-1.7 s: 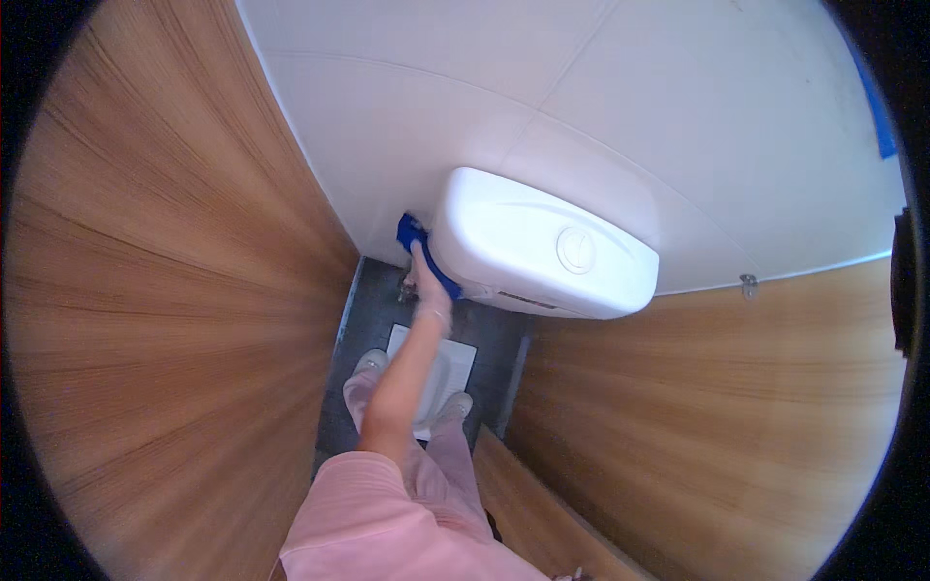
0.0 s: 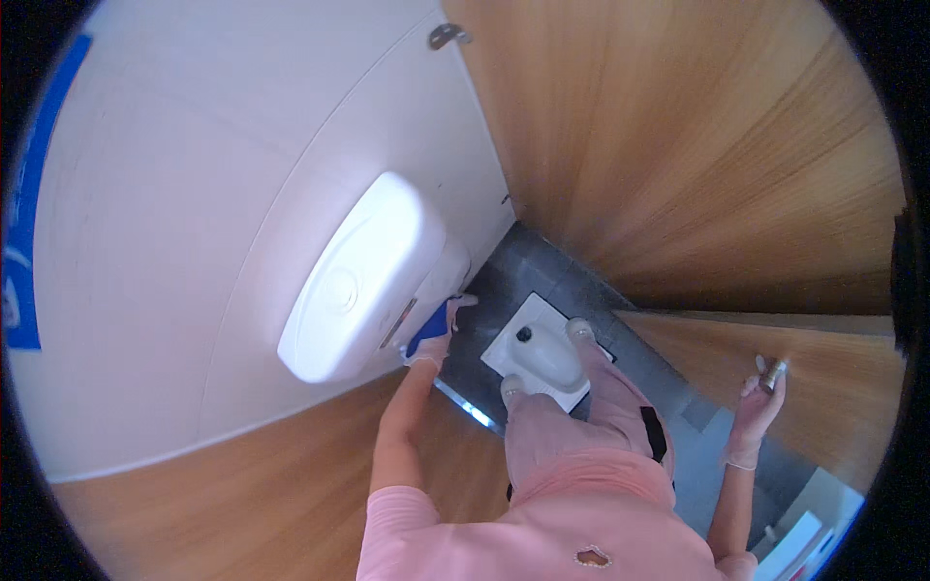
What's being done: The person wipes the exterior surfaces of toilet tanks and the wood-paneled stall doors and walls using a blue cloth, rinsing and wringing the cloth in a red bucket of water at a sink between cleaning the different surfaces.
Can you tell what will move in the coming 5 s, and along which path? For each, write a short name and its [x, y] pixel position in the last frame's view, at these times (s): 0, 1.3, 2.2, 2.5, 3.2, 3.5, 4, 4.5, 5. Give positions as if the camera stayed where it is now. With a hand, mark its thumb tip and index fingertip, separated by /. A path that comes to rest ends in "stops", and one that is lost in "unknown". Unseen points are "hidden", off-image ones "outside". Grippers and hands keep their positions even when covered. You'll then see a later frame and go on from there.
blue cloth: [430, 328] [419, 328] [340, 337] [356, 344] [391, 335] [406, 332] [624, 418] [782, 534] [816, 514]
wooden stall door with metal knob: [756, 385] [768, 398] [790, 386] [798, 369] [804, 379] [800, 368] [827, 424] stops
left hand: [442, 327]/[439, 312] [416, 342]/[441, 317] [343, 339]/[329, 302] [373, 365]/[362, 348] [407, 335]/[425, 326] [428, 348]/[432, 337] [644, 413]/[641, 403] [786, 529]/[793, 537] [829, 501]/[825, 520]
right hand: [783, 374]/[776, 354] [791, 382]/[785, 362] [791, 378]/[787, 359] [794, 372]/[786, 357] [791, 391]/[775, 381] [757, 464]/[747, 455] [687, 535]/[683, 527] [767, 549]/[771, 526] [802, 535]/[802, 530]

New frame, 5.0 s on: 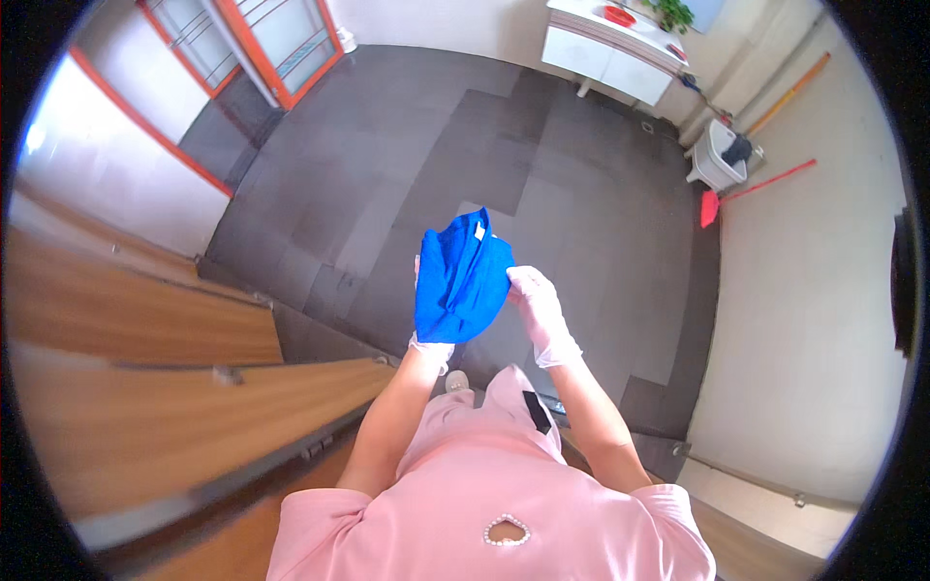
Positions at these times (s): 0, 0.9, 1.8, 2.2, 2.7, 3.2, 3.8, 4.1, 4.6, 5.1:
blue cloth: [461, 279] [342, 243] [216, 252] [184, 263] [182, 323] [176, 343] [193, 347] [215, 368] [237, 468] [270, 511]
wooden stall door with metal knob: [138, 312] [138, 312] [138, 312] [138, 312] [138, 312] [138, 312] [138, 312] [138, 312] [128, 467] [148, 479]
left hand: [428, 253]/[467, 229] [315, 262]/[321, 252] [229, 260]/[220, 268] [187, 296]/[190, 296] [180, 338]/[178, 347] [184, 382]/[185, 388] [204, 391]/[206, 384] [205, 359]/[216, 372] [240, 478]/[240, 471] [278, 527]/[278, 525]
right hand: [512, 274]/[504, 274] [343, 236]/[337, 231] [205, 244]/[204, 246] [160, 243]/[164, 243] [166, 304]/[171, 314] [155, 323]/[157, 335] [167, 334]/[175, 341] [214, 361]/[220, 371] [198, 480]/[211, 484] [201, 491]/[207, 495]

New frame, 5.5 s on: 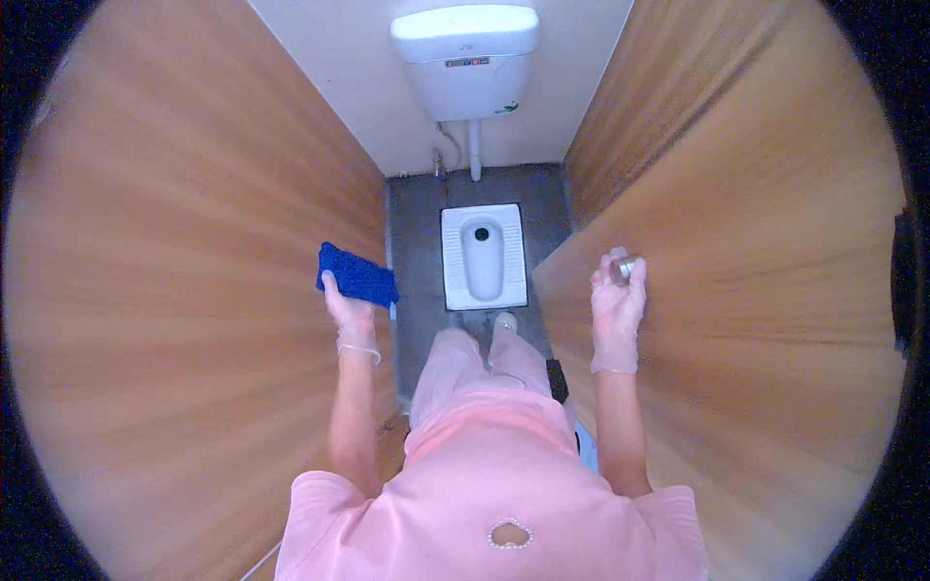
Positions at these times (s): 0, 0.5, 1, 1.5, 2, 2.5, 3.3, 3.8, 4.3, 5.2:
blue cloth: [356, 276] [352, 86] [468, 42] [504, 56] [435, 96] [497, 48] [396, 83] [406, 139] [460, 143] [397, 76]
wooden stall door with metal knob: [727, 320] [723, 310] [709, 297] [714, 284] [718, 280] [721, 270] [730, 305] [723, 305] [701, 297] [716, 295]
left hand: [325, 269]/[340, 253] [370, 95]/[365, 94] [478, 63]/[487, 39] [522, 73]/[515, 72] [427, 88]/[450, 97] [509, 66]/[526, 51] [400, 82]/[390, 70] [391, 129]/[406, 122] [428, 131]/[446, 119] [410, 81]/[397, 65]
right hand: [643, 260]/[629, 250] [679, 283]/[671, 275] [706, 290]/[699, 281] [705, 280]/[699, 271] [704, 278]/[699, 269] [702, 275]/[695, 265] [712, 289]/[709, 281] [718, 287]/[709, 277] stops

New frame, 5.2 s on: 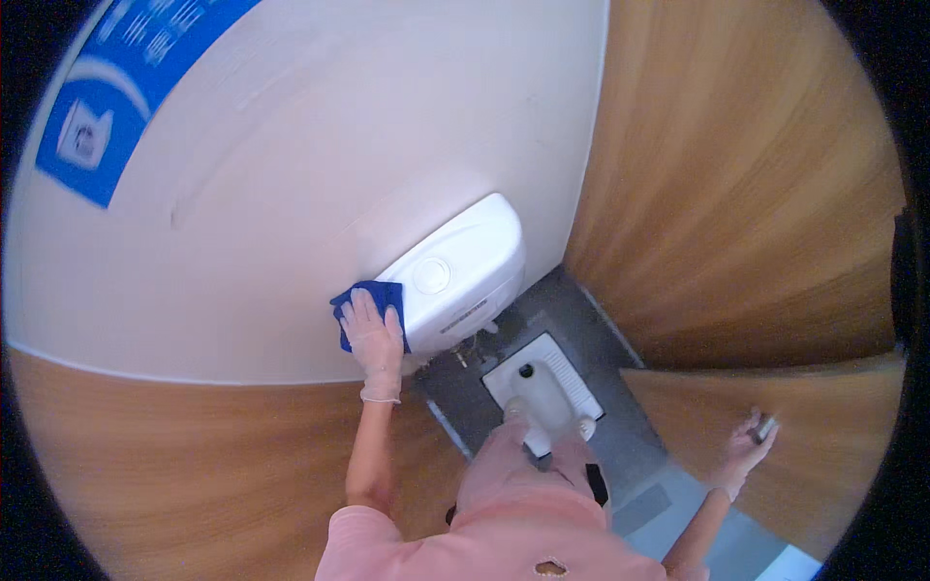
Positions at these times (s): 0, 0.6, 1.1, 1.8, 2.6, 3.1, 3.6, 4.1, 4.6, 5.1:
blue cloth: [371, 312] [493, 217] [488, 288] [470, 237] [425, 269] [483, 250] [440, 339] [441, 275] [410, 357] [365, 328]
wooden stall door with metal knob: [770, 436] [742, 414] [729, 399] [716, 398] [702, 398] [708, 384] [706, 398] [705, 403] [720, 421] [720, 404]
left hand: [389, 315]/[365, 295] [519, 228]/[513, 222] [488, 305]/[495, 290] [486, 254]/[487, 211] [439, 276]/[433, 232] [497, 269]/[495, 255] [453, 350]/[458, 334] [462, 302]/[487, 275] [444, 349]/[444, 330] [385, 345]/[373, 310]
right hand: [773, 428]/[766, 414] [774, 439]/[775, 429] [775, 424]/[772, 403] [764, 429]/[760, 411] [767, 443]/[760, 416] [779, 414]/[775, 391] [768, 444]/[763, 420] [776, 426]/[774, 410] [787, 417]/[791, 403] [797, 408]/[795, 389]

